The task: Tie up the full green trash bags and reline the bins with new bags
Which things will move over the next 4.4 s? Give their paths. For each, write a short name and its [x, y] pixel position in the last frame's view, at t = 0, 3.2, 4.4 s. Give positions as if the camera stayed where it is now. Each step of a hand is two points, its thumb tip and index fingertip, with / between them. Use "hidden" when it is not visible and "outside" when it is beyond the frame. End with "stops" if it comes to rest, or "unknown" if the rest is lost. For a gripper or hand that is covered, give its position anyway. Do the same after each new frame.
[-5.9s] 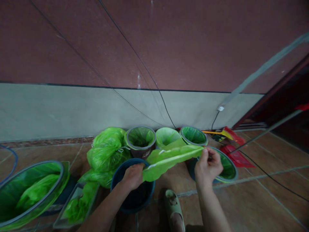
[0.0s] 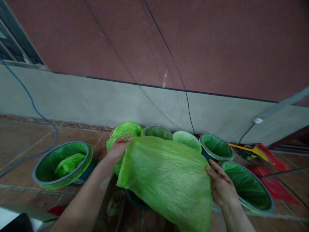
green plastic trash bag: [168, 177] [161, 168] [167, 162]
left hand: [133, 142]/[133, 136] [133, 143]/[132, 144] [134, 149]/[135, 143]
right hand: [206, 167]/[210, 159] [201, 174]/[203, 162] [208, 172]/[207, 161]

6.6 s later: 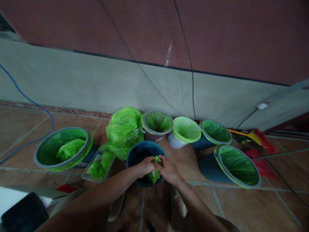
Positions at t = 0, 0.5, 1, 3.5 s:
green plastic trash bag: [155, 171] [153, 170] [153, 166] [150, 165]
left hand: [159, 169]/[160, 166] [146, 157]/[149, 159] unknown
right hand: [156, 163]/[156, 157] [161, 167]/[160, 161] [162, 169]/[162, 167] [175, 160]/[174, 156]

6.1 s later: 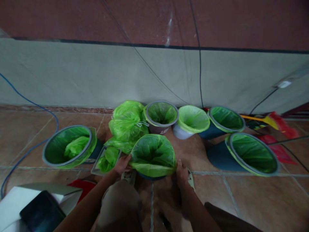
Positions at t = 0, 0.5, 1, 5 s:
left hand: [134, 158]/[134, 159] [135, 175]/[136, 169] [133, 169]/[134, 169] [159, 145]/[153, 139]

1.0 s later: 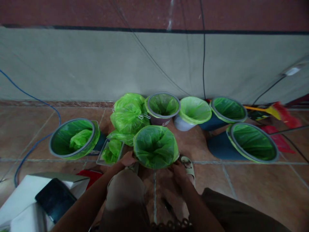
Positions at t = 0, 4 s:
left hand: [136, 159]/[137, 159] [161, 136]/[155, 130]
right hand: [170, 165]/[171, 161] [183, 138]/[181, 138]

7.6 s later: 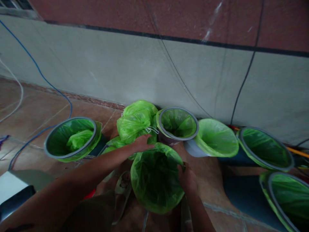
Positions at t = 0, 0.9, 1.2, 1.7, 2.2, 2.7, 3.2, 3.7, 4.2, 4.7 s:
green plastic trash bag: [157, 178] [158, 176] [157, 171] [158, 175] [157, 172] [157, 177] [156, 176] [154, 180] [154, 182] [155, 176]
left hand: [154, 146]/[151, 137] [155, 151]/[158, 140] [153, 139]/[153, 139] [162, 145]/[162, 144] [158, 143]/[155, 133] [164, 143]/[163, 145] [157, 149]/[160, 145] [155, 138]/[154, 141] [150, 153]/[155, 148] [156, 138]/[155, 136]
right hand: [181, 164]/[184, 162] [175, 155]/[176, 152] [185, 165]/[191, 164] [170, 148]/[169, 146] [180, 166]/[182, 167] [174, 148]/[172, 149] [173, 156]/[173, 154] [177, 156]/[181, 152] [169, 156]/[168, 152] [182, 160]/[186, 157]

